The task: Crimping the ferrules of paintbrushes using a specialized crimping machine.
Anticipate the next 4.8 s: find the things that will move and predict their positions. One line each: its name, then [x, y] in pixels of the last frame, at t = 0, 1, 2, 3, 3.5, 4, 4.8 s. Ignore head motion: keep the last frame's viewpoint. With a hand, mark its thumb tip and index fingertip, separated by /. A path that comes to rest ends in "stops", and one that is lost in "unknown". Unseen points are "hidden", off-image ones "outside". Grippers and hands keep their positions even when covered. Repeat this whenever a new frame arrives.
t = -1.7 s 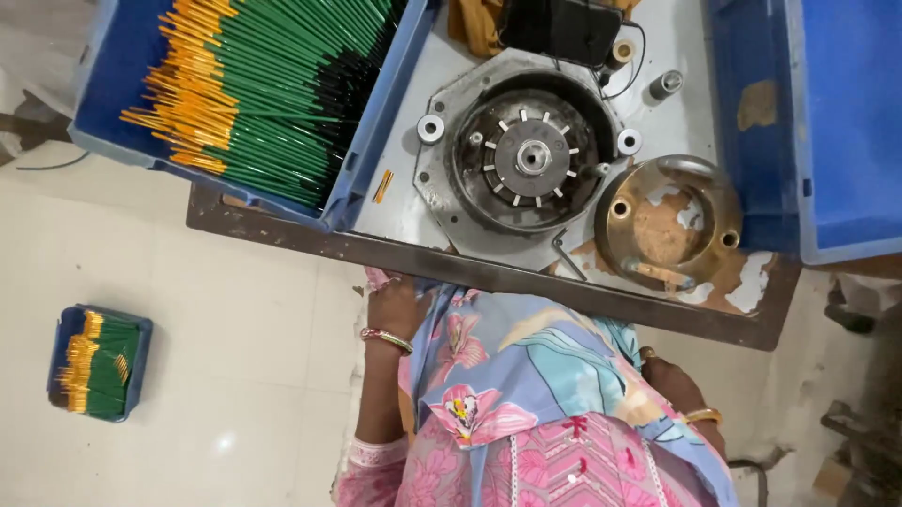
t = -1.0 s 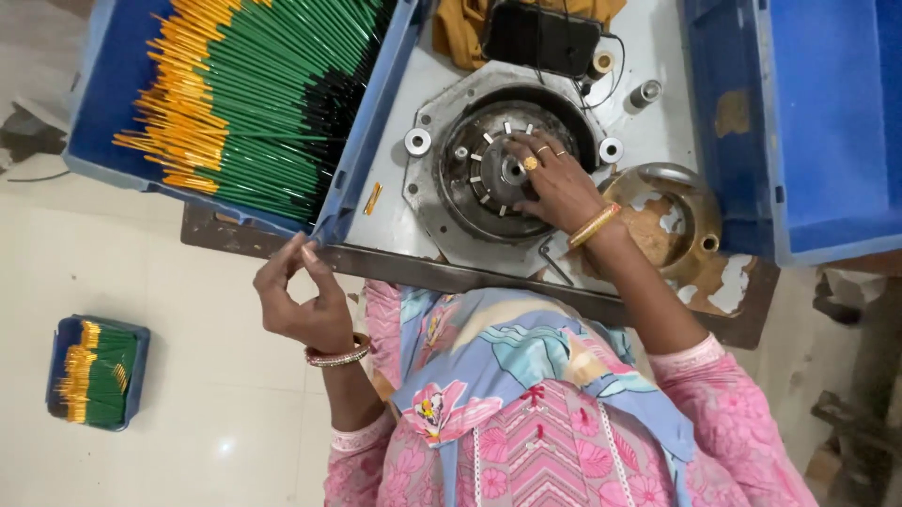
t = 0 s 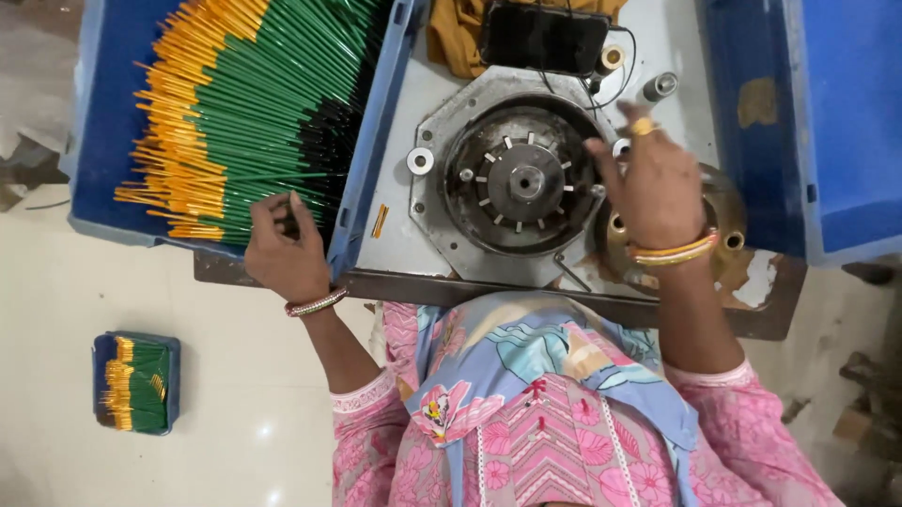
brass ring cover plate with handles: [676, 232] [676, 232] [676, 232] [676, 232] [676, 232] [676, 232] [648, 226]
left hand: [299, 195]/[290, 201] [298, 191]/[292, 201] [300, 190]/[296, 203] [304, 188]/[299, 198] [304, 192]/[299, 201] [302, 197]/[298, 206] [660, 299]/[676, 275]
right hand: [585, 150]/[618, 120] [527, 227]/[488, 169] [620, 199]/[635, 173] [506, 226]/[506, 149] [494, 203]/[542, 133] [844, 263]/[845, 237] [685, 169]/[689, 167]

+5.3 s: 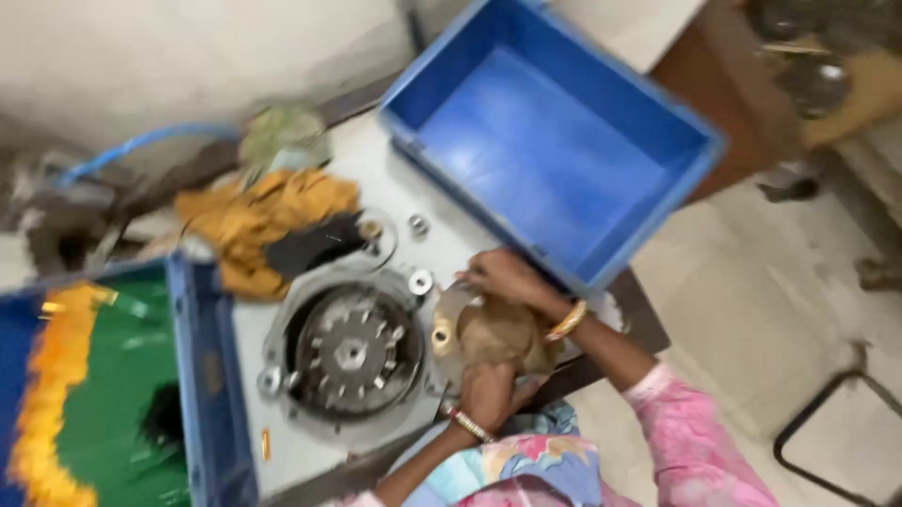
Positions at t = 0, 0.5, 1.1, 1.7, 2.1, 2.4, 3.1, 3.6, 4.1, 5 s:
brass ring cover plate with handles: [493, 332] [440, 365] [338, 379] [344, 356] stops
round silver thumb nut: [271, 380] [271, 380] [271, 380] [271, 380] [271, 380] [271, 380] [271, 380] [270, 374] [280, 396] [280, 389]
round silver thumb nut: [420, 282] [420, 282] [420, 282] [420, 282] [420, 282] [420, 282] [420, 282] [411, 283] [394, 338] [411, 332]
left hand: [544, 373]/[519, 367] [493, 422]/[479, 423] [377, 407]/[373, 428] [270, 410]/[262, 404] [264, 391]/[275, 386] [278, 400]/[280, 393] [267, 408]/[260, 400] [278, 384]/[257, 362] [293, 405]/[262, 382] [294, 393]/[258, 380]
right hand: [458, 280]/[478, 278] [412, 299]/[434, 297] [298, 331]/[324, 313] [433, 315]/[435, 303] [420, 322]/[407, 303] [414, 310]/[400, 296] [408, 304]/[406, 294] [422, 295]/[397, 277] [406, 358]/[380, 336] [413, 351]/[430, 342]

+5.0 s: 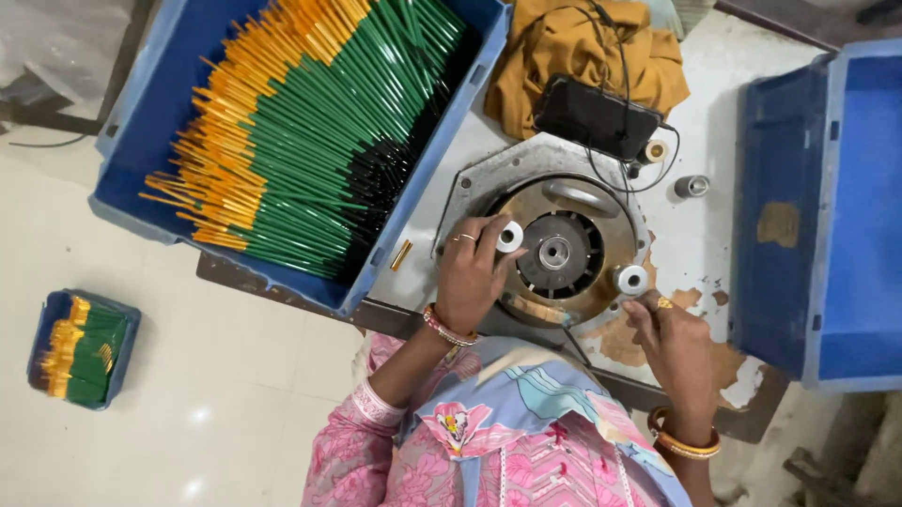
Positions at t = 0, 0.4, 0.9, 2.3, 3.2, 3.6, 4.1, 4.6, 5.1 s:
left hand: [522, 252]/[507, 216] [507, 254]/[518, 212] [512, 256]/[528, 221] [524, 248]/[533, 213] [490, 254]/[477, 226] [544, 228]/[521, 174] [510, 256]/[495, 208] [509, 194]/[508, 158] [545, 194]/[532, 170]
right hand: [629, 300]/[648, 305] [625, 304]/[647, 294] [618, 301]/[642, 284] [625, 299]/[645, 280] [633, 299]/[654, 274] [604, 290]/[632, 258] [607, 297]/[617, 264] [608, 296]/[618, 262] [609, 288]/[628, 258]

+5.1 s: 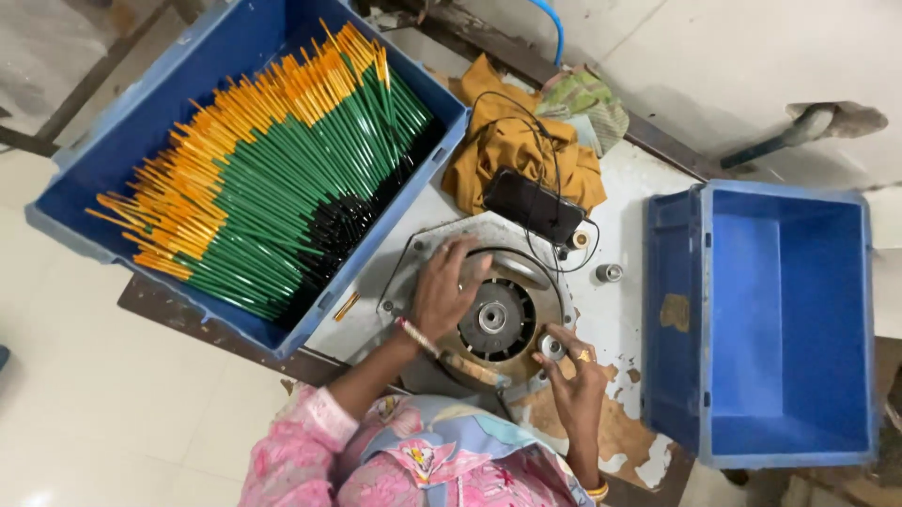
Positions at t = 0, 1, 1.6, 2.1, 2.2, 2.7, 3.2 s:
left hand: [483, 261]/[474, 241] [274, 277]/[281, 276] [285, 265]/[277, 272] [290, 266]/[280, 270] [292, 265]/[284, 271] [298, 267]/[288, 269] [300, 265]/[288, 269]
right hand: [535, 354]/[551, 327] [442, 319]/[453, 297] [444, 319]/[460, 290] [451, 320]/[463, 295] [449, 321]/[460, 296] [451, 322]/[460, 301] [446, 310]/[443, 281]

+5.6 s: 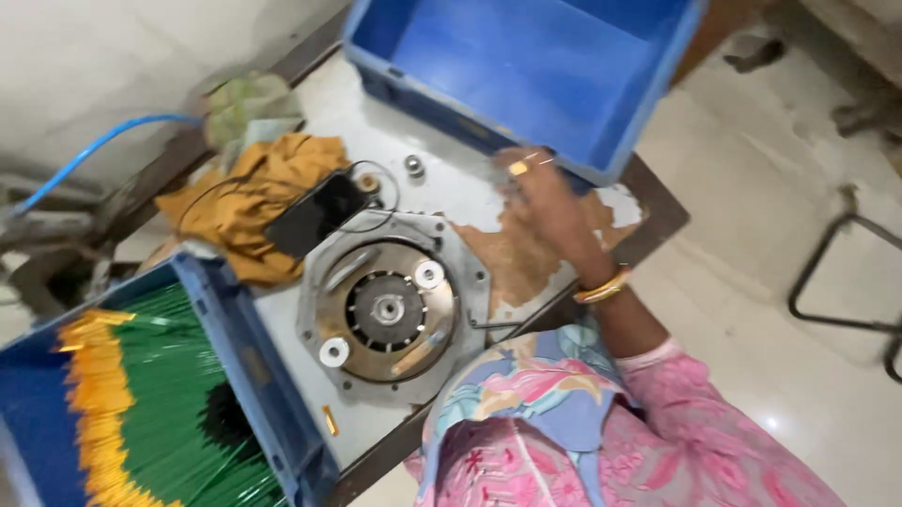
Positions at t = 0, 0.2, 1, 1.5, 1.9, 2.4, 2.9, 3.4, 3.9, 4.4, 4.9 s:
large blue crate of paintbrushes: [155, 408] [163, 439] [178, 449] [170, 436] [170, 424] [165, 427] [177, 434] [196, 434] [197, 437] [189, 435] [173, 421]
empty blue plastic crate: [521, 70] [541, 56] [532, 64] [520, 60] [512, 68] [519, 79] [547, 80] [534, 38] [536, 43] [504, 11] [481, 14]
right hand: [492, 199]/[488, 177] [516, 158]/[529, 123] [508, 216]/[527, 172] [515, 199]/[536, 166] [512, 203]/[534, 168] [506, 207]/[526, 179] [514, 206]/[533, 184] [512, 164]/[521, 132] [516, 168]/[525, 135] [495, 133]/[506, 99] [513, 143]/[522, 113]

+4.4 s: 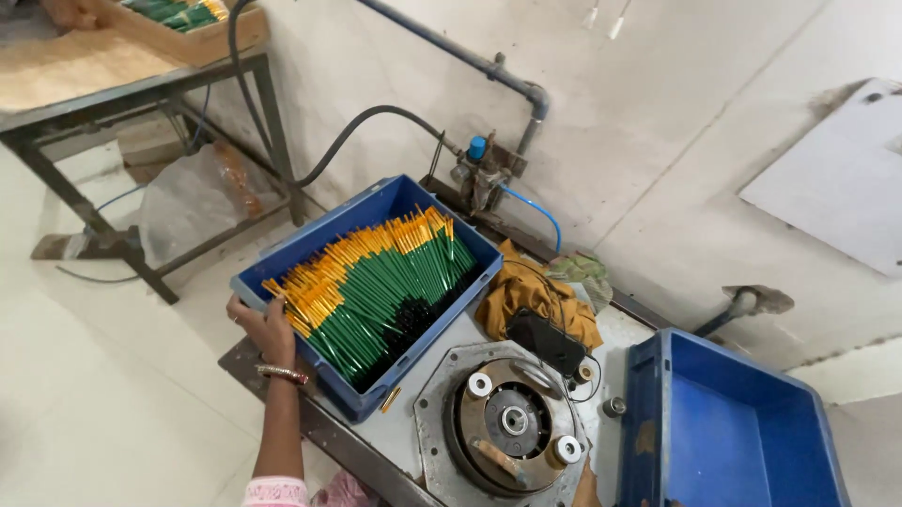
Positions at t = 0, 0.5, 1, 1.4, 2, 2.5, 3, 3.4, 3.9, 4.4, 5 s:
empty blue plastic crate: [740, 437] [721, 421] [725, 416] [734, 426] [734, 436] [722, 436] [729, 454] stops
bunch of green paintbrushes: hidden hidden [372, 294] [371, 283] [389, 244] [405, 278] [468, 463] [477, 468] [462, 450] [433, 475] [420, 469]
left hand: [277, 295]/[241, 291] [277, 289]/[242, 280] [375, 293]/[397, 270] [384, 294]/[389, 290] [400, 241]/[386, 209] [415, 260]/[407, 251] [483, 458]/[486, 435] [492, 465]/[494, 433] [474, 453]/[477, 430] [458, 466]/[460, 451] [439, 448]/[439, 437]
right hand: [652, 466]/[685, 465] [644, 491]/[673, 488] [640, 474]/[671, 470] [640, 494]/[676, 491] [645, 499]/[681, 497] [640, 483]/[678, 487] [473, 389]/[482, 366] [468, 403]/[470, 394] [476, 404]/[480, 385] [480, 439]/[492, 438] [561, 426]/[552, 440]

